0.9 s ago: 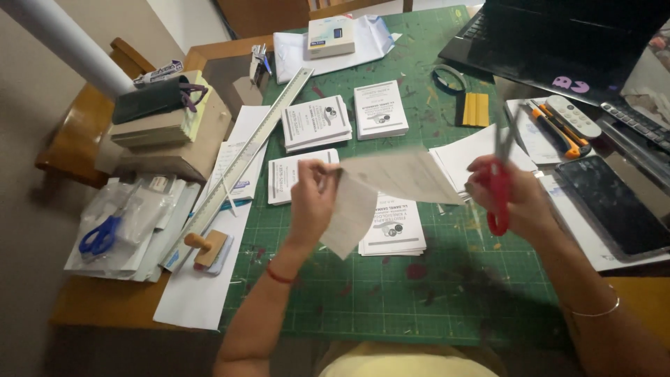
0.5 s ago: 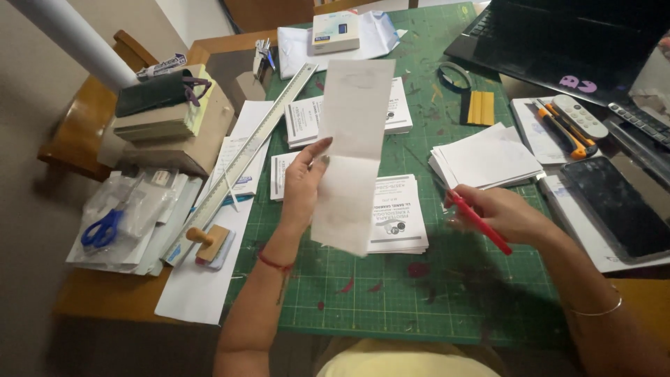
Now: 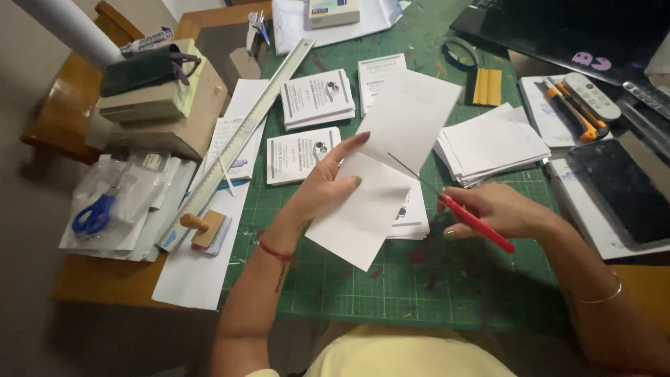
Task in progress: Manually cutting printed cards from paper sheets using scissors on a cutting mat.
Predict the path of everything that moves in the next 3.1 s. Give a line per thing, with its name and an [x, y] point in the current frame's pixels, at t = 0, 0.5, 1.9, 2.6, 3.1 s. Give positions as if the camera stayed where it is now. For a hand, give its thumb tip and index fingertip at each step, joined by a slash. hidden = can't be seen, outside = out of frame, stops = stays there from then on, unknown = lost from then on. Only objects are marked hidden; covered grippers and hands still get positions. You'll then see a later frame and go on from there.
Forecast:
creased white paper strip: [385, 168] [390, 177] [388, 177] [384, 191] [387, 192]
left hand: [352, 184]/[363, 133] [362, 196]/[377, 145] [362, 193]/[376, 142] [364, 198]/[379, 145] [373, 201]/[386, 148]
right hand: [445, 229]/[451, 215] [440, 232]/[436, 211] [444, 223]/[447, 219] stops

